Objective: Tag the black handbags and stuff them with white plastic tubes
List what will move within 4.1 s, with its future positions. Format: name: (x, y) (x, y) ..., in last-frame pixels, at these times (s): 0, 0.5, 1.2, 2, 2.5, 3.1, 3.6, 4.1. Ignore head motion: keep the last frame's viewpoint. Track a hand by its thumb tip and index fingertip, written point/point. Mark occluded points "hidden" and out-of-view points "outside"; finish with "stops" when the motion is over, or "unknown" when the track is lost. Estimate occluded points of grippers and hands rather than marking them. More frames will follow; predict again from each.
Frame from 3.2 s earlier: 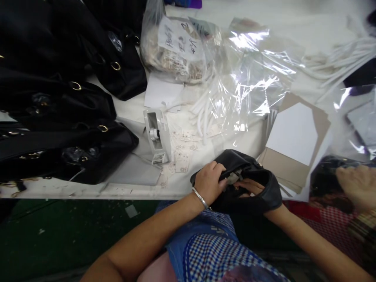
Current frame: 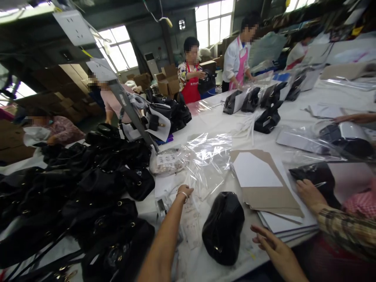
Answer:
black handbag: (223, 227) (223, 227) (239, 231) (234, 227) (228, 227) (225, 226) (227, 218) (228, 217)
white plastic tube: hidden (223, 214) (253, 259) (239, 245) (262, 261) (261, 242) (259, 235) (253, 235)
left hand: (196, 188)/(192, 190) (219, 239)/(218, 233) (235, 213)/(230, 210) (226, 208)/(221, 199) (228, 204)/(231, 204) (228, 202)/(231, 200) (228, 201)/(228, 200) (227, 197)/(226, 188)
right hand: (259, 235)/(252, 228) (222, 247)/(215, 227) (250, 236)/(238, 236) (241, 210)/(235, 216) (246, 214)/(240, 220) (243, 210)/(238, 214) (240, 209)/(237, 212) (235, 205)/(241, 217)

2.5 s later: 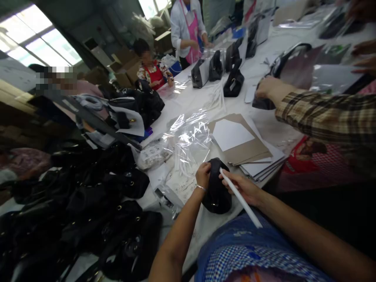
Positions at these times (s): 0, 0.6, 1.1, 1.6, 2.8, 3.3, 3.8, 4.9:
black handbag: (216, 186) (214, 187) (215, 181) (215, 179) (217, 178) (219, 178) (221, 178) (219, 182)
white plastic tube: (241, 199) (237, 186) (236, 182) (233, 184) hidden (218, 178) (214, 171) (217, 176)
left hand: (213, 169)/(215, 168) (212, 167)/(214, 165) (212, 167)/(212, 166) (211, 164)/(208, 157) (205, 168)/(213, 168) (215, 177)/(216, 173) (212, 172)/(214, 170) (216, 167)/(215, 167)
right hand: (224, 171)/(221, 177) (221, 168)/(218, 173) (220, 169)/(219, 172) (216, 168)/(223, 175) (226, 175)/(221, 172) (223, 181)/(217, 177) (223, 178)/(216, 180) (220, 158)/(213, 158)

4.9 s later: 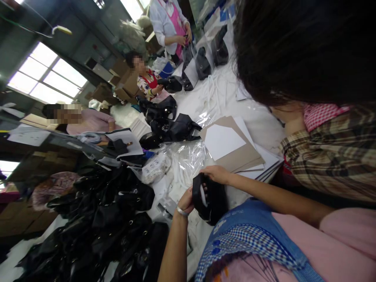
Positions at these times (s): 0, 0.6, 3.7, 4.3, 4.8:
black handbag: (210, 197) (207, 196) (199, 111) stops
white plastic tube: (203, 195) hidden hidden hidden (202, 112)
left hand: (201, 188)/(202, 186) (197, 191)/(193, 184) unknown
right hand: (206, 175)/(201, 175) (210, 191)/(207, 193) (214, 98)/(218, 97) (214, 90)/(226, 87) (215, 90)/(222, 88)

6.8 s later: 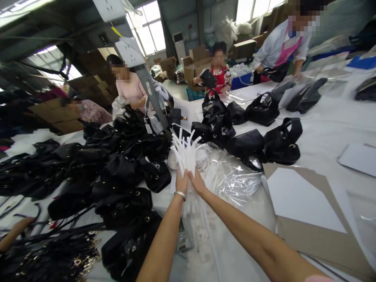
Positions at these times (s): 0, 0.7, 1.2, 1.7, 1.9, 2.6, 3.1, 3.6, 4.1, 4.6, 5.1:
bunch of white plastic tubes: (186, 157) (190, 171) (189, 174) stops
black handbag: (246, 146) (246, 146) (245, 147) (242, 136) (250, 147) (247, 246) (251, 246) (249, 245) (250, 247) (255, 258) outside
left hand: (186, 172)/(180, 169) (201, 206)/(202, 193) (205, 212)/(208, 207) unknown
right hand: (192, 173)/(194, 167) (243, 200)/(237, 196) (248, 165)/(250, 161) (255, 131)/(256, 130) (264, 125)/(261, 131) (263, 235)/(259, 232) (273, 280)/(261, 263) (270, 253)/(266, 247) (271, 269)/(268, 261) (269, 249)/(263, 249) (275, 259)/(288, 281)

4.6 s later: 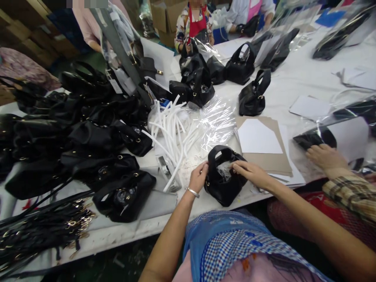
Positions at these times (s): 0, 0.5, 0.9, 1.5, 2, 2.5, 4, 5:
black handbag: (226, 176) (233, 183) (229, 184) (226, 182) (224, 182) (224, 182) (222, 176) (222, 176)
small paper tag with string: hidden hidden (202, 165) (199, 161) (199, 158) (216, 184) (236, 178) (224, 194)
left hand: (208, 167)/(210, 162) (199, 180)/(201, 176) (200, 170)/(204, 168) (194, 159)/(195, 160) (203, 161)/(204, 161) (198, 180)/(200, 178) (213, 195)/(210, 186) (216, 195)/(214, 191)
right hand: (236, 165)/(232, 168) (240, 163)/(246, 175) (237, 170)/(243, 171) (230, 171)/(238, 172) (206, 176)/(202, 148) (227, 193)/(224, 189) (246, 182)/(240, 183) (227, 199)/(225, 198)

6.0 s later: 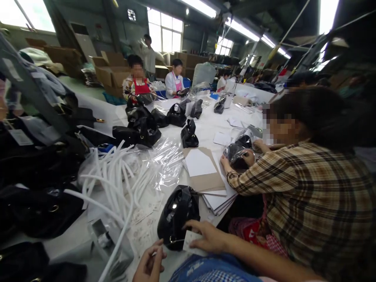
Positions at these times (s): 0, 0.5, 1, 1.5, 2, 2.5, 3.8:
small paper tag with string: (192, 242) (181, 241) (178, 240) (178, 246) (178, 245) (178, 246) (179, 250)
left hand: (164, 249)/(162, 247) (168, 245)/(166, 246) (173, 246)/(175, 243) (173, 246)/(173, 245) (176, 246)/(172, 242) (176, 248)/(175, 242) (176, 250)/(175, 243)
right hand: (192, 248)/(184, 230) (184, 245)/(181, 246) (181, 235)/(180, 233) (181, 239)/(180, 240) (181, 242)/(180, 239) (179, 244)/(178, 243) (180, 246)/(180, 246)

